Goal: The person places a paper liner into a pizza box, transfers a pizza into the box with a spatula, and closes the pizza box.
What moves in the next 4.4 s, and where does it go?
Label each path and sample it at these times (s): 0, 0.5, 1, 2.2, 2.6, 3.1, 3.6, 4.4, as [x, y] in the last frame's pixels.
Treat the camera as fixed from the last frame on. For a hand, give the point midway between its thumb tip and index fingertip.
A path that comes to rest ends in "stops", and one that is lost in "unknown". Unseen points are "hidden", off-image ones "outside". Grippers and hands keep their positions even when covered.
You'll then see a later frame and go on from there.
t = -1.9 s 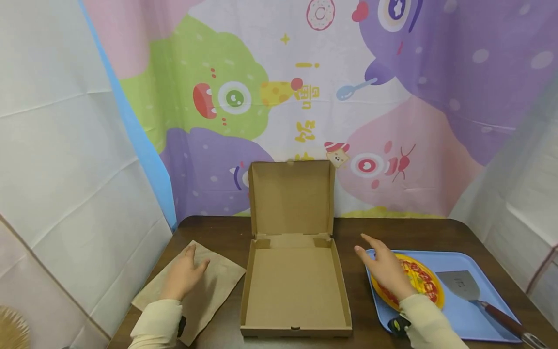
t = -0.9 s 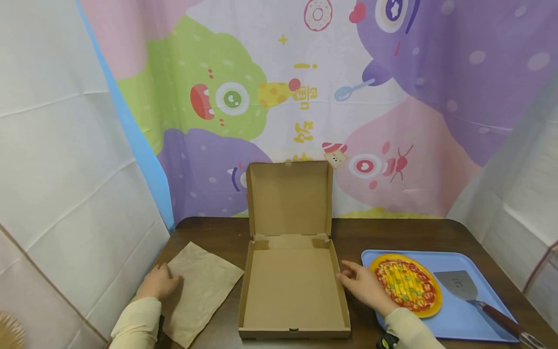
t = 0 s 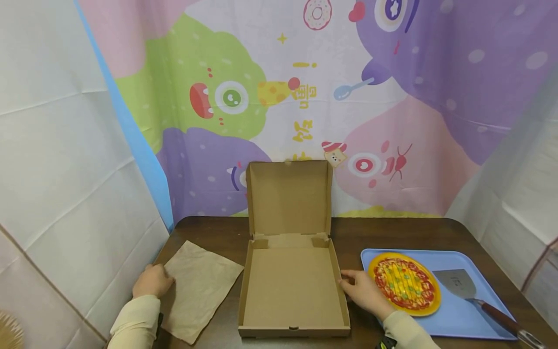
brown paper liner: [192, 290] [194, 288] [193, 287] [185, 261] [192, 244] [222, 235] [252, 245] [284, 272]
left hand: [172, 274] [164, 271] [162, 269] [149, 254] [160, 243] [181, 236] [210, 240] [242, 258]

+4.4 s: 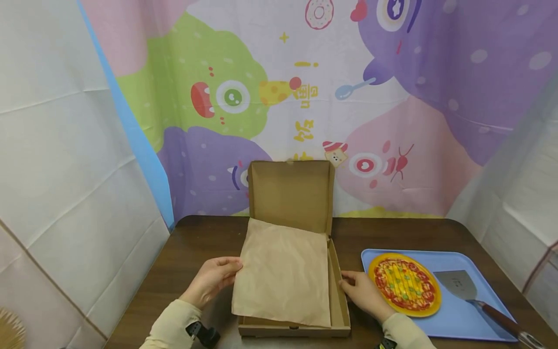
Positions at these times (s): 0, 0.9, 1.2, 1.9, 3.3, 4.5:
brown paper liner: [284, 272] [294, 279] [297, 281] [299, 285] stops
left hand: [243, 257] [255, 264] [258, 265] [257, 268] [260, 283] [290, 256]
right hand: [334, 272] [333, 272] [334, 272] [333, 272] [333, 272] [359, 255]

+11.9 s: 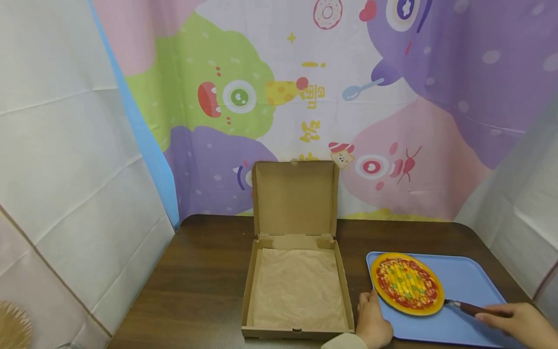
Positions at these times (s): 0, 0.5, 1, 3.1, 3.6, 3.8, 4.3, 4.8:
toy pizza: [407, 283] [406, 282] [406, 282] [408, 254] [394, 243] [386, 240] [355, 237] [319, 245]
metal spatula with wooden handle: [452, 303] [450, 302] [449, 302] [453, 278] [439, 264] [430, 259] [397, 250] [360, 252]
right hand: [462, 310] [456, 307] [453, 309] [462, 281] [449, 267] [440, 261] [405, 253] [368, 251]

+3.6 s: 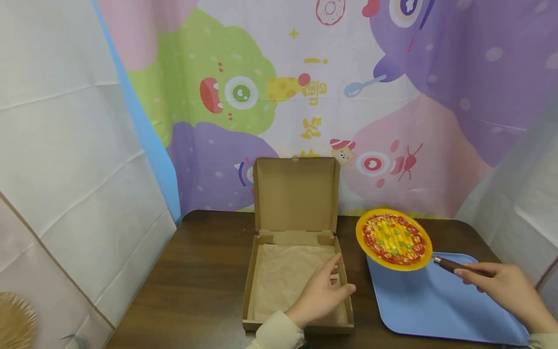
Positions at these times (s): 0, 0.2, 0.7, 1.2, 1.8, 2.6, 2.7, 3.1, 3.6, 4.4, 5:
toy pizza: [393, 239] [386, 236] [355, 233] [319, 241] [305, 254] [296, 274] [296, 276] stops
metal spatula with wooden handle: [438, 261] [430, 255] [397, 246] [360, 248] [345, 259] [336, 275] stops
left hand: [342, 264] [318, 257] [258, 251] [245, 264] [249, 273] stops
right hand: [447, 263] [439, 258] [405, 249] [368, 248] [352, 258] [341, 274] [341, 275] [339, 278] [338, 278] [338, 276] [340, 274]

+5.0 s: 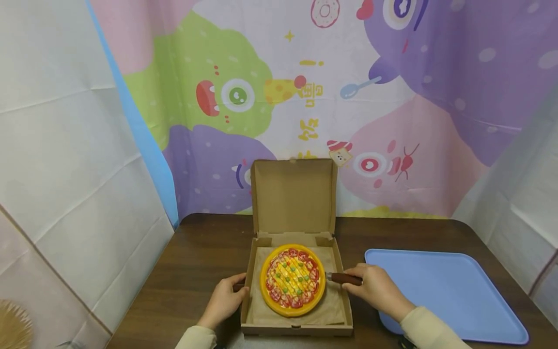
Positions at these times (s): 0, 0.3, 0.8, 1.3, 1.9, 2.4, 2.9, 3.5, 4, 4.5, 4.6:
metal spatula with wooden handle: [330, 276] [330, 272] [332, 267] [332, 264] [333, 260] [334, 257] [337, 254] [340, 248] [350, 250] [390, 247] [404, 249]
right hand: [337, 274] [338, 273] [340, 268] [340, 263] [340, 261] [340, 258] [342, 255] [347, 250] [359, 252] [399, 251] [413, 253]

